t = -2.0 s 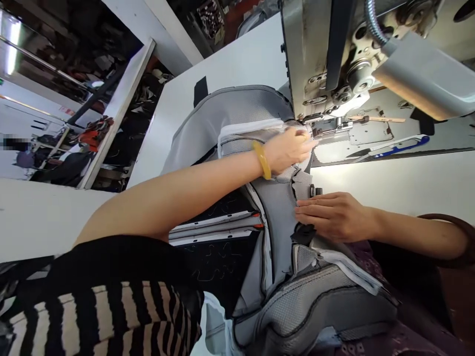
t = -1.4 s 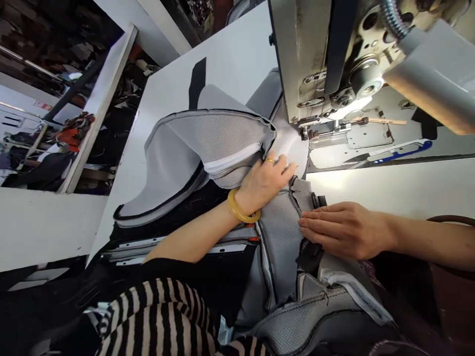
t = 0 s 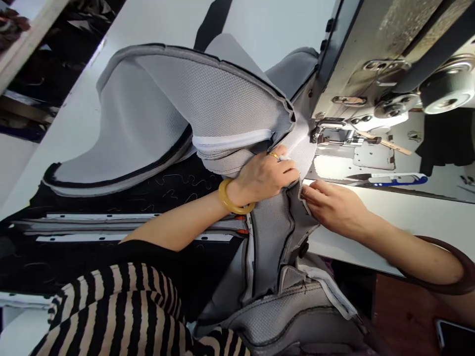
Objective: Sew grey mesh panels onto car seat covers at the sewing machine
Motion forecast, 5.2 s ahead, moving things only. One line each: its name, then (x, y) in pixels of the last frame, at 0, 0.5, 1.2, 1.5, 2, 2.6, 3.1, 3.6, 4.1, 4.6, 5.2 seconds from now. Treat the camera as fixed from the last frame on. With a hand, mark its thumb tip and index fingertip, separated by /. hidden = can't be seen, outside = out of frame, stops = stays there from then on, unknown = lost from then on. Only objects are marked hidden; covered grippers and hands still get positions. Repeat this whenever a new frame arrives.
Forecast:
grey mesh and black car seat cover: (223, 188) (229, 184) (231, 180) (235, 181) (238, 184) (239, 171) (240, 170) (242, 159) (242, 159) (239, 159) (240, 147)
left hand: (286, 170)/(287, 178) (296, 174)/(291, 178) (302, 156)/(296, 162) (307, 148)/(301, 153) (300, 155)/(303, 156) (305, 150)/(303, 152) (291, 147)/(301, 140) (305, 152)/(292, 158) (304, 150)/(311, 146) (298, 152)/(300, 156) (303, 147)/(302, 151)
right hand: (311, 200)/(307, 204) (311, 197)/(310, 206) (324, 182)/(316, 188) (322, 175)/(315, 176) (328, 189)/(316, 193) (335, 177)/(317, 183) (324, 179)/(310, 181) (320, 186)/(311, 188) (316, 185)/(311, 191) (308, 186)/(304, 193) (302, 179)/(297, 183)

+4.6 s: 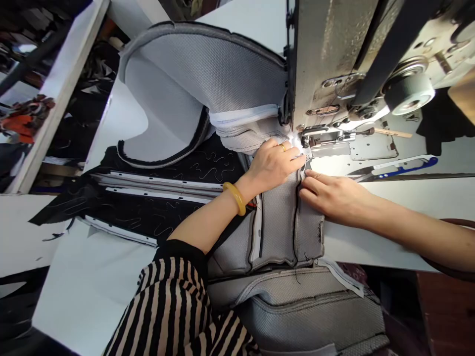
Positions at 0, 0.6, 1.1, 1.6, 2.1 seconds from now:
grey mesh and black car seat cover: (237, 178) (236, 166) (233, 161) stops
left hand: (292, 158)/(296, 160) (296, 152)/(297, 155) (295, 153)/(292, 155) (292, 148)/(292, 151) (295, 149)/(291, 154)
right hand: (309, 190)/(308, 198) (302, 184)/(298, 189) (301, 183)/(297, 187) (304, 177)/(296, 180) (303, 178)/(297, 182)

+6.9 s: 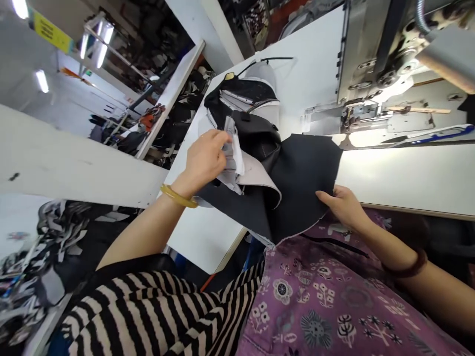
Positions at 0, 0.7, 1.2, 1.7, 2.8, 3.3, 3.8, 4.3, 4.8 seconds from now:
grey mesh and black car seat cover: (260, 158) (251, 159) (247, 147) (261, 141) (265, 154) (255, 159) (259, 167) (251, 165) (249, 160)
left hand: (215, 149)/(230, 143) (193, 174)/(200, 156) (193, 136)/(196, 136) (317, 149)/(308, 159) unknown
right hand: (315, 192)/(319, 198) (315, 188)/(328, 152) (272, 204)/(269, 171) (288, 194)/(284, 191) (318, 171)/(309, 175) (315, 175)/(310, 176) (313, 172)/(307, 175) (311, 169)/(307, 173) (312, 167)/(305, 166)

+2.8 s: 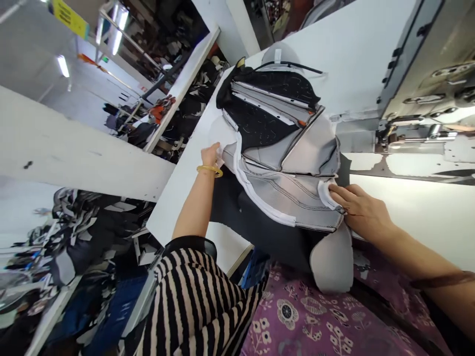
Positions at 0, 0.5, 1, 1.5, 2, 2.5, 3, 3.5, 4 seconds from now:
grey mesh and black car seat cover: (278, 168) (265, 172) (269, 183) (260, 181) (259, 174) (270, 162) (279, 163) (279, 169) (272, 161)
right hand: (342, 199)/(329, 200) (338, 201)/(331, 202) (335, 199)/(327, 199) (333, 195)/(326, 196) (334, 192)/(324, 187) (340, 193)/(327, 195) (342, 190)/(325, 186) (333, 182)/(324, 184) (332, 182)/(321, 179)

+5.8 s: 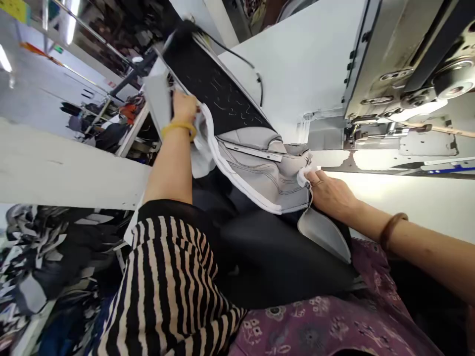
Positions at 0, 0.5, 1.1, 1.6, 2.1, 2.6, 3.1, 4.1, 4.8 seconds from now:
grey mesh and black car seat cover: (245, 188) (238, 172) (236, 168) (238, 164) (242, 160) (240, 164) (240, 162) (263, 151) (265, 157)
left hand: (222, 66)/(210, 63) (299, 156)/(311, 147) (293, 165)/(292, 163) (294, 160)/(306, 156) (300, 158)/(295, 162) (299, 155)/(298, 159) (303, 151)/(299, 161) (334, 146)/(338, 149) (336, 143)/(334, 151)
right hand: (314, 186)/(307, 185) (311, 182)/(307, 184) (311, 184)/(307, 187) (308, 185)/(301, 175) (308, 182)/(303, 175) (319, 188)/(306, 179) (321, 169)/(308, 173) (354, 161)/(341, 166) (356, 158)/(349, 165)

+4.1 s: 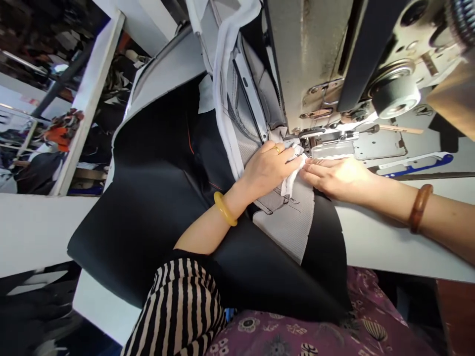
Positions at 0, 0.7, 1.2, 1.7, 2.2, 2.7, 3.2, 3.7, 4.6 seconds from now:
grey mesh and black car seat cover: (215, 178) (221, 181) (227, 170) (224, 169) (223, 170) (228, 172) (230, 170) (224, 169) (224, 182)
left hand: (292, 161)/(298, 160) (293, 157)/(295, 163) (297, 147)/(297, 155) (295, 147)/(295, 157) (295, 147)/(294, 158) (295, 147)/(294, 158) (296, 150)/(294, 161) (304, 167)/(307, 175) (310, 200)/(319, 187)
right hand: (315, 174)/(304, 178) (316, 170)/(312, 175) (320, 162)/(314, 167) (317, 162)/(310, 161) (318, 163)/(309, 165) (318, 162)/(310, 164) (318, 164)/(310, 168) (320, 180)/(311, 167) (330, 192)/(318, 187)

